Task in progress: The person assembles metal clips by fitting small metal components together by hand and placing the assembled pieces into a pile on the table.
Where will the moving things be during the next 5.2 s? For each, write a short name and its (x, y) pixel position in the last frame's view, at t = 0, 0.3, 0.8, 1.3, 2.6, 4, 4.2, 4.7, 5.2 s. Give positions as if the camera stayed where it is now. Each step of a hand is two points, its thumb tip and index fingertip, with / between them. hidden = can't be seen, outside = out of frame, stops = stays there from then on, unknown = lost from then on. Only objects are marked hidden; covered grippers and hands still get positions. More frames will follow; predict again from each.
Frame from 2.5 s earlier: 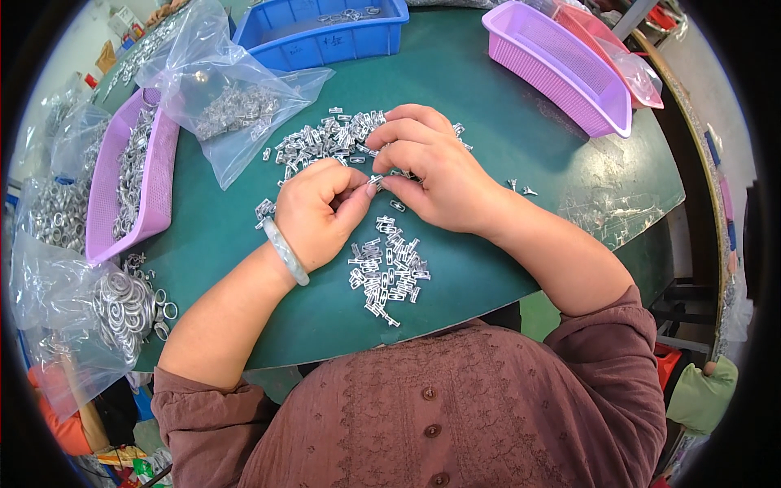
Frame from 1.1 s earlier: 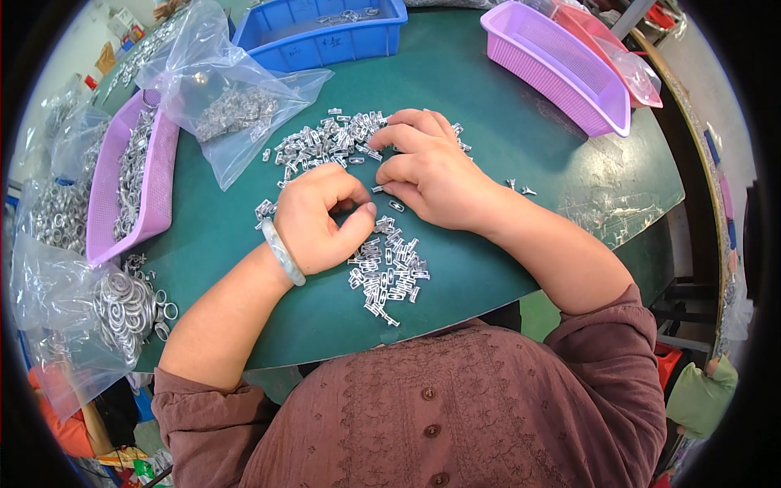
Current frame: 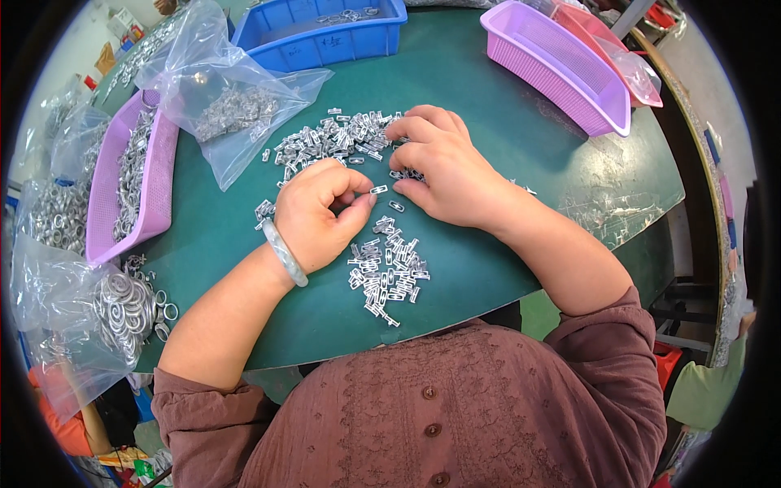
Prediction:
small silver metal clip: (378, 189) (376, 197) (373, 211) (373, 211) hidden hidden hidden hidden hidden
small silver metal clip: hidden (386, 183) (378, 183) (375, 182) hidden (402, 219) stops
small silver metal clip: (397, 205) (397, 205) (397, 205) (397, 205) (397, 205) (382, 192) stops
right hand: (402, 183)/(397, 169) (394, 182)/(390, 176) (393, 188)/(389, 174) (389, 184)/(387, 172) (407, 180)/(401, 178) (395, 186)/(396, 185) (394, 186)/(395, 185) (400, 175)/(394, 173) (432, 170)/(430, 163)

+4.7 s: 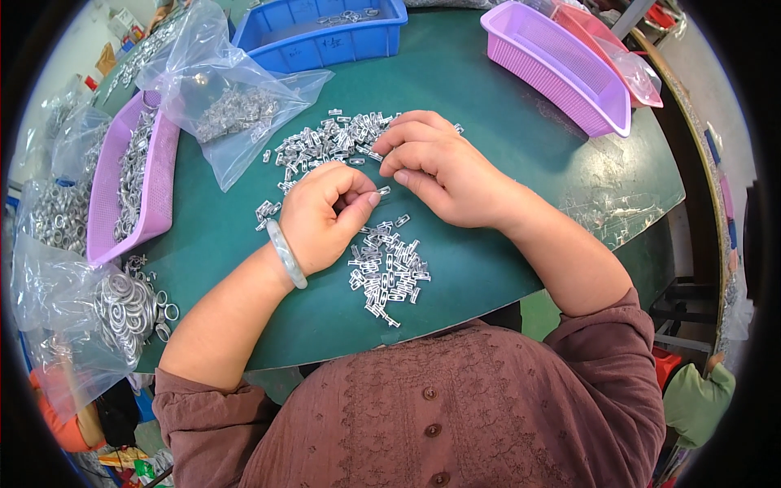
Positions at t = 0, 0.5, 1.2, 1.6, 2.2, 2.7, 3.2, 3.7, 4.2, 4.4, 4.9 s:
small silver metal clip: (383, 192) (384, 194) (398, 227) hidden hidden hidden hidden hidden hidden hidden hidden
small silver metal clip: hidden hidden (401, 194) (378, 198) (385, 196) (381, 196) (377, 197) (380, 182) (381, 185) (380, 186) hidden
left hand: (371, 200)/(367, 199) (371, 206)/(367, 201) (378, 226)/(384, 215) (375, 206)/(369, 201) (368, 210)/(367, 199) (368, 211)/(366, 197) (375, 209)/(367, 197) (367, 194)/(362, 195) (368, 197)/(367, 191) (370, 198)/(366, 192) (373, 230)/(368, 224)
right hand: (400, 176)/(393, 174) (432, 171)/(429, 163) (410, 200)/(402, 188) (387, 203)/(383, 194) (394, 196)/(392, 188) (388, 198)/(389, 193) (383, 195)/(378, 189) (390, 179)/(382, 174) (395, 188)/(388, 179) (397, 190)/(388, 179) (400, 189)/(401, 175)

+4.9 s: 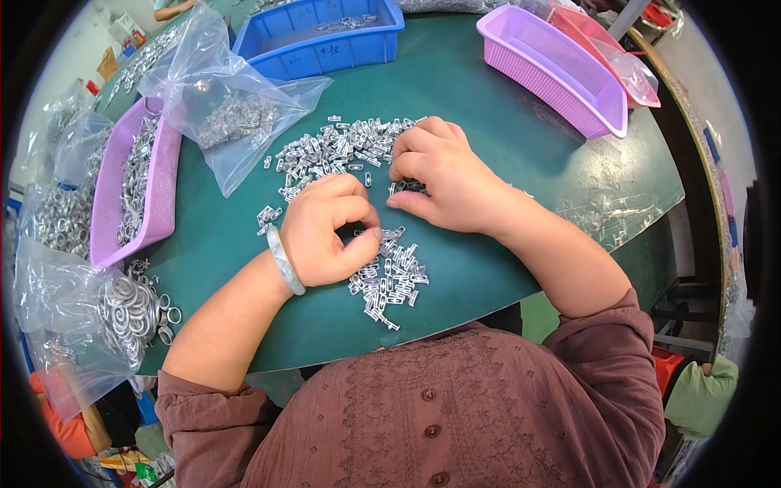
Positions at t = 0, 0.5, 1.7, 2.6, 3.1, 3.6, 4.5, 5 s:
small silver metal clip: (397, 187) hidden (385, 216) hidden hidden hidden hidden hidden
small silver metal clip: hidden hidden hidden hidden (402, 201) (387, 202) (383, 201) (395, 219)
left hand: (372, 235)/(367, 230) (374, 213)/(369, 203) (374, 223)/(371, 214) (375, 209)/(369, 202) (371, 208)/(366, 204) (378, 221)/(372, 210) (372, 214)/(371, 204) (371, 232)/(375, 222)
right hand: (399, 195)/(400, 180) (381, 203)/(391, 188) (413, 181)/(406, 176) (391, 195)/(388, 188) (407, 204)/(402, 194) (395, 205)/(398, 194) (398, 206)/(398, 194) (413, 187)/(415, 184)

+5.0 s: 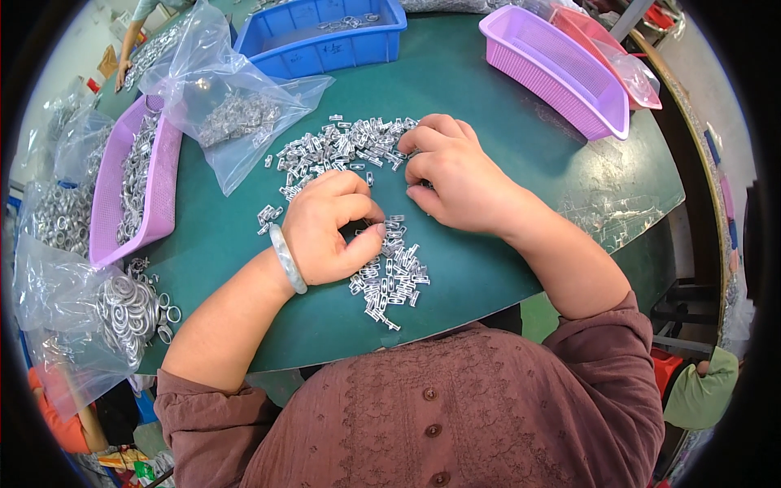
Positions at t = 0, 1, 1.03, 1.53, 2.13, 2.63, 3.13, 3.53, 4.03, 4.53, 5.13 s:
batch of assembled metal clips: (390, 274) (390, 274) (390, 274) (390, 274) (390, 274) (390, 274) (390, 274) (390, 274) (390, 274) (390, 274) (373, 283)
small silver metal clip: hidden (381, 193) (381, 193) (382, 194) (383, 219) (383, 219) (383, 219) (383, 219) hidden hidden hidden
left hand: (372, 231)/(376, 221) (372, 201)/(371, 201) (372, 200)/(370, 200) (369, 205)/(370, 199) (346, 193)/(350, 190) (359, 198)/(358, 190) (361, 196)/(359, 190) (363, 198)/(360, 188) (363, 198)/(361, 191) (370, 198)/(373, 190) (296, 162)/(334, 171)
right hand: (414, 187)/(416, 183) (387, 206)/(393, 187) (387, 206)/(392, 187) (397, 199)/(399, 180) (386, 192)/(378, 187) (383, 185)/(381, 180) (385, 189)/(384, 180) (387, 190)/(386, 180) (392, 178)/(388, 170) outside (379, 296)/(356, 239)

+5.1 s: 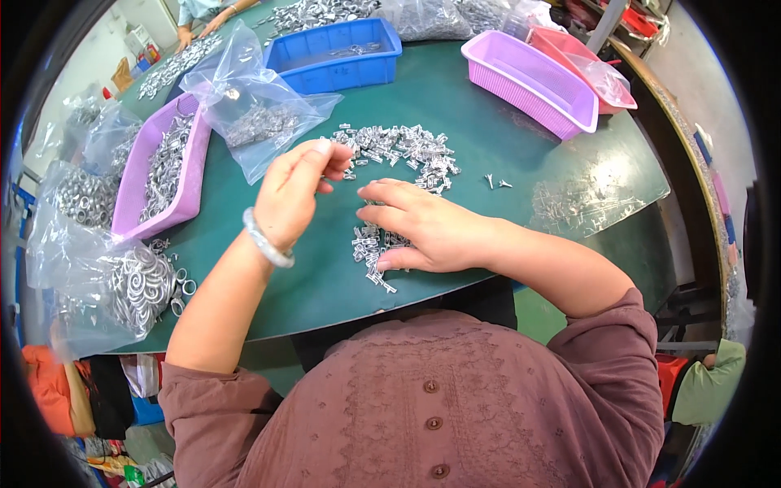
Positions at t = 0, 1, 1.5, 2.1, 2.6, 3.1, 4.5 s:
batch of assembled metal clips: (377, 248) (373, 301) hidden hidden (383, 320) (384, 317) (163, 124)
left hand: (320, 147)/(347, 161) (367, 282)/(398, 264) (365, 293)/(385, 276) (365, 316)/(391, 304) (368, 289)/(394, 280) (369, 292)/(391, 282) (147, 113)/(158, 93)
right hand: (381, 267)/(363, 219) (367, 319)/(350, 290) (372, 333)/(368, 324) (373, 354)/(361, 348) (394, 294)/(375, 289) (394, 308)/(375, 303) (246, 88)/(217, 62)

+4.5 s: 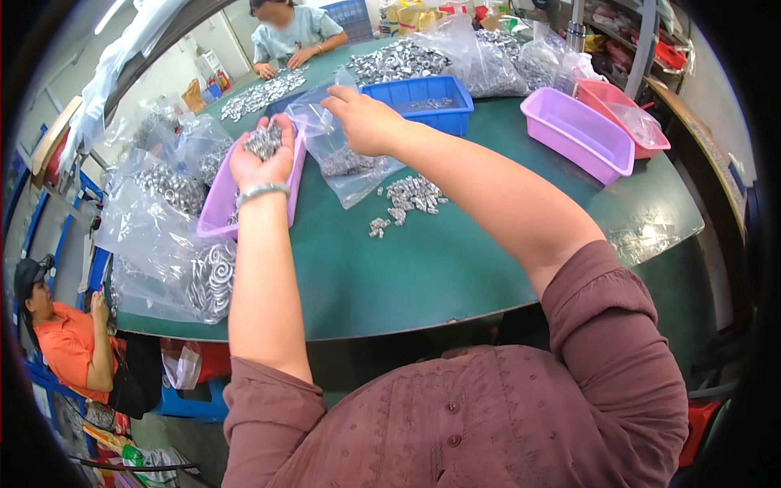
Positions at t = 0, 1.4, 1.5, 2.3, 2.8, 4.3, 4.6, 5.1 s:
heap of loose metal clip parts: (415, 194) (454, 191) (467, 184) (476, 184) stops
small silver metal clip: hidden hidden hidden (437, 229) (438, 229) (442, 264) stops
left hand: (247, 129)/(258, 114) (383, 217)/(395, 196) (395, 232)/(415, 213) (417, 234)/(418, 221) (427, 236)/(425, 231) (419, 257)/(427, 246) (414, 250)/(418, 246) (419, 253)/(419, 246)
right hand: (344, 125)/(319, 98) (428, 228)/(412, 215) (451, 229)/(436, 220) (446, 228)/(445, 226) (449, 226)/(449, 228) (442, 235)/(437, 230) (441, 237)/(437, 234) (443, 246)/(442, 242)

